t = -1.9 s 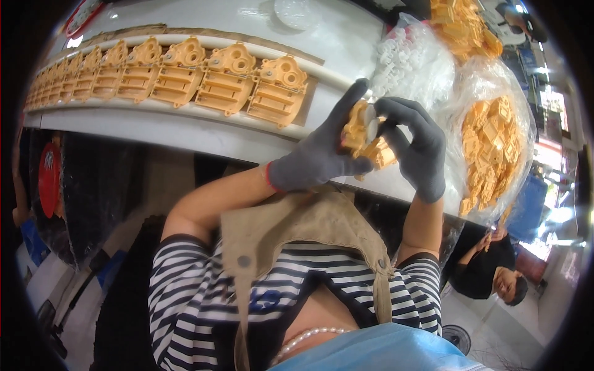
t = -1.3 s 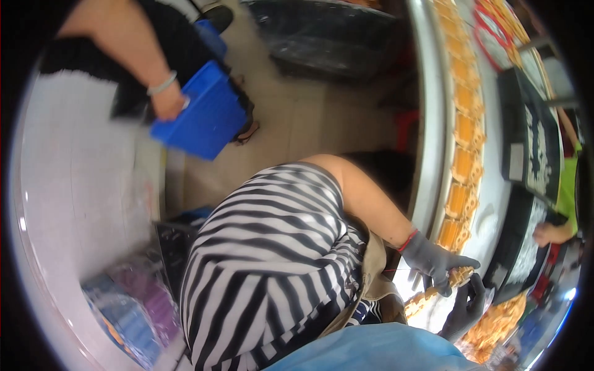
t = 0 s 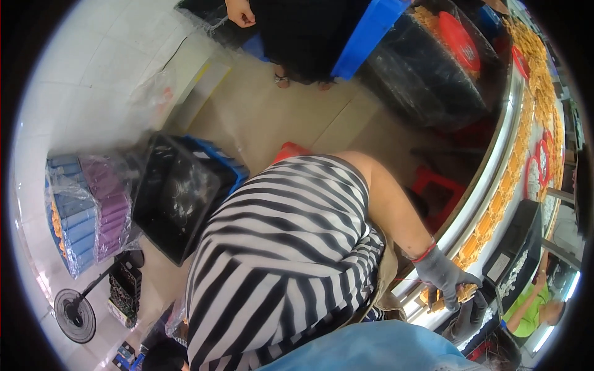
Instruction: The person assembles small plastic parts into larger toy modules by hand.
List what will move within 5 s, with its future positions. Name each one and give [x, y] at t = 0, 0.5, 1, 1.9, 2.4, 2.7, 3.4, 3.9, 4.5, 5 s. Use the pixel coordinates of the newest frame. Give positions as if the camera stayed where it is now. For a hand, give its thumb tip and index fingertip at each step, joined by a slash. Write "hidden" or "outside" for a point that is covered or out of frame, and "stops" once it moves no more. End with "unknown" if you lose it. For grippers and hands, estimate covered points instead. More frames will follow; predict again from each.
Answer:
orange gearbox housing half: [449, 293] [446, 299] [419, 315] [393, 330] [394, 325] [391, 322] [395, 322] [390, 318] [404, 331] [406, 327]
orange gearbox cover: [362, 331] [362, 331] [362, 331] [362, 331] [362, 331] [365, 334] [381, 332] [392, 326] [410, 336] [412, 332]
white plastic gear: hidden hidden [429, 314] [396, 336] [403, 327] [401, 325] [404, 325] hidden hidden hidden
left hand: [447, 312]/[478, 287] [449, 313]/[473, 288] [424, 322]/[434, 310] [385, 339]/[405, 334] [399, 329]/[403, 325] [394, 324]/[399, 324] [412, 323]/[398, 325] [397, 331]/[400, 324] [388, 330]/[408, 334] [393, 325]/[411, 333]
right hand: [468, 297]/[470, 290] [469, 303]/[470, 296] [426, 322]/[435, 318] [387, 337]/[402, 339] [356, 347]/[362, 352] [356, 333]/[360, 339] [368, 337]/[365, 332] [375, 326]/[371, 323] [410, 359]/[406, 340] [413, 357]/[406, 334]

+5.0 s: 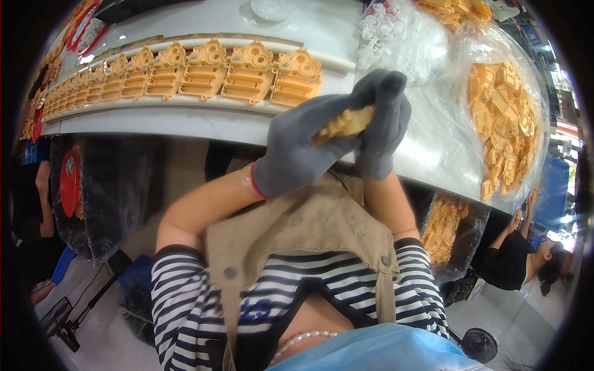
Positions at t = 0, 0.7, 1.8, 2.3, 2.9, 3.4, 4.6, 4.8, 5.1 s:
orange gearbox housing half: [344, 122] [320, 108] [356, 122] [490, 90] hidden hidden hidden hidden hidden
orange gearbox cover: [346, 126] [331, 102] [385, 119] [501, 91] hidden hidden hidden hidden hidden
row of orange housing halves: [169, 72] [169, 72] [169, 72] [169, 72] [169, 72] [169, 72] [129, 78] [147, 83] [163, 77]
left hand: [351, 142]/[355, 102] [305, 115]/[306, 63] [354, 131]/[355, 94] [285, 99]/[281, 71] [204, 97]/[204, 82] [222, 83]/[218, 67] [108, 61]/[86, 64] [110, 71]/[96, 66] [110, 78]/[102, 66]
right hand: [404, 78]/[362, 99] [424, 99]/[391, 62] [355, 141]/[373, 100] [502, 90]/[496, 85] outside [474, 4]/outside [273, 114]/[262, 78] [280, 115]/[269, 80] [288, 116]/[279, 85]

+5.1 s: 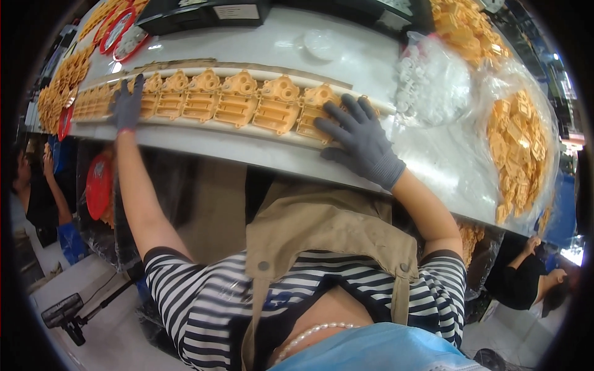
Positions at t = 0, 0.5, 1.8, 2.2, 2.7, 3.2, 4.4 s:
row of orange housing halves: [200, 96] [197, 103] [202, 98] [215, 100] stops
handful of white gears: hidden hidden [410, 68] [394, 77] [403, 71] [384, 62] [371, 57]
left hand: [143, 90]/[134, 77] [125, 101]/[124, 84] [357, 166]/[370, 135] [342, 121]/[354, 91] [342, 45]/[352, 31] [361, 54]/[370, 38] [267, 132]/[266, 117]
right hand: [328, 149]/[322, 121] [339, 154]/[342, 118] [397, 73]/[400, 48] [399, 112]/[395, 97] [405, 94]/[398, 88] [378, 91]/[374, 80] [371, 53]/[367, 48]

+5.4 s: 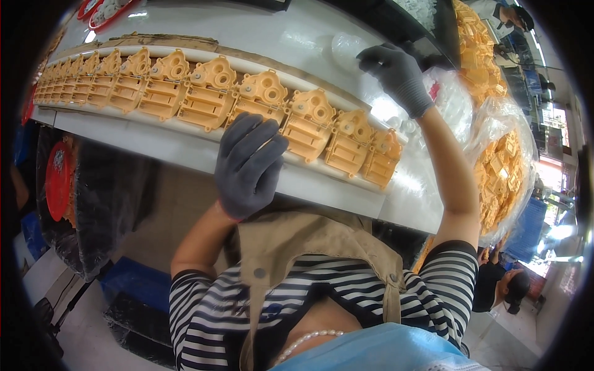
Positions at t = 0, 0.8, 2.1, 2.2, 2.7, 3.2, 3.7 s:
white plastic gear: [355, 61] [408, 132] [396, 145] [396, 145] [394, 144] [394, 145] [395, 149]
left hand: [275, 153]/[283, 140] [350, 195]/[371, 184] [361, 200]/[386, 189] [361, 200]/[386, 189] [362, 200]/[386, 188] [364, 201]/[389, 188] [363, 202]/[381, 190]
right hand: [366, 66]/[363, 61] [412, 133]/[410, 126] [404, 156]/[400, 148] [403, 155]/[402, 148] [400, 145]/[399, 134] [396, 147]/[395, 132] [408, 121]/[403, 114]

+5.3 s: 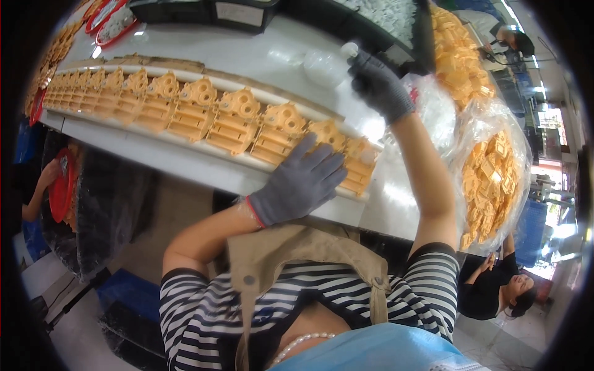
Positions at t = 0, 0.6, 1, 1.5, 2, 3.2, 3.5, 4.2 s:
white plastic gear: [349, 51] [378, 117] [333, 136] [333, 141] stops
white plastic gear: hidden hidden hidden hidden hidden [364, 60] [366, 72] [293, 120]
left hand: [332, 191]/[343, 172] [318, 186]/[329, 172] [318, 185]/[329, 171] [319, 187]/[331, 171] [319, 188]/[332, 172] [293, 178]/[303, 167] [294, 173]/[303, 160] [300, 174]/[304, 156]
right hand: [359, 54]/[350, 53] [383, 115]/[376, 108] [347, 143]/[341, 135] [345, 151]/[342, 144] [365, 92]/[368, 84] [367, 69]/[358, 61] [373, 81]/[357, 75] [309, 129]/[300, 119]

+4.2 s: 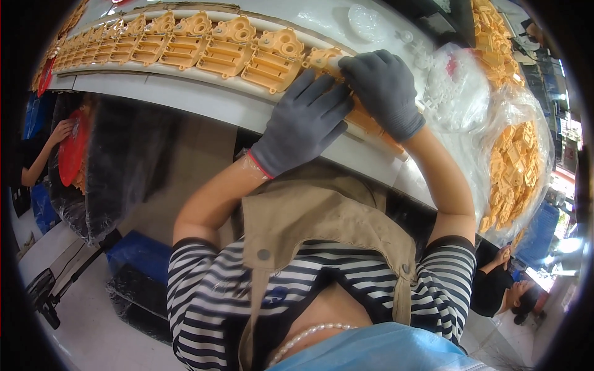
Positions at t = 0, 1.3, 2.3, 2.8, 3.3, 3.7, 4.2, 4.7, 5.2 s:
white plastic gear: hidden hidden hidden hidden [376, 28] [371, 21] [366, 11] [295, 41] [298, 47]
left hand: [342, 120]/[349, 101] [344, 121]/[350, 99] [337, 121]/[346, 104] [297, 101]/[303, 84] [296, 101]/[304, 84] [295, 101]/[303, 84] [294, 95]/[294, 67] [299, 100]/[290, 69] [298, 98]/[296, 64]
right hand: [355, 75]/[346, 64] [348, 69]/[345, 63] [405, 40]/[404, 34] [407, 34]/[405, 33] [388, 28]/[385, 27] [377, 24]/[375, 22] [381, 24]/[362, 19] [307, 45]/[304, 38] [313, 56]/[311, 47]

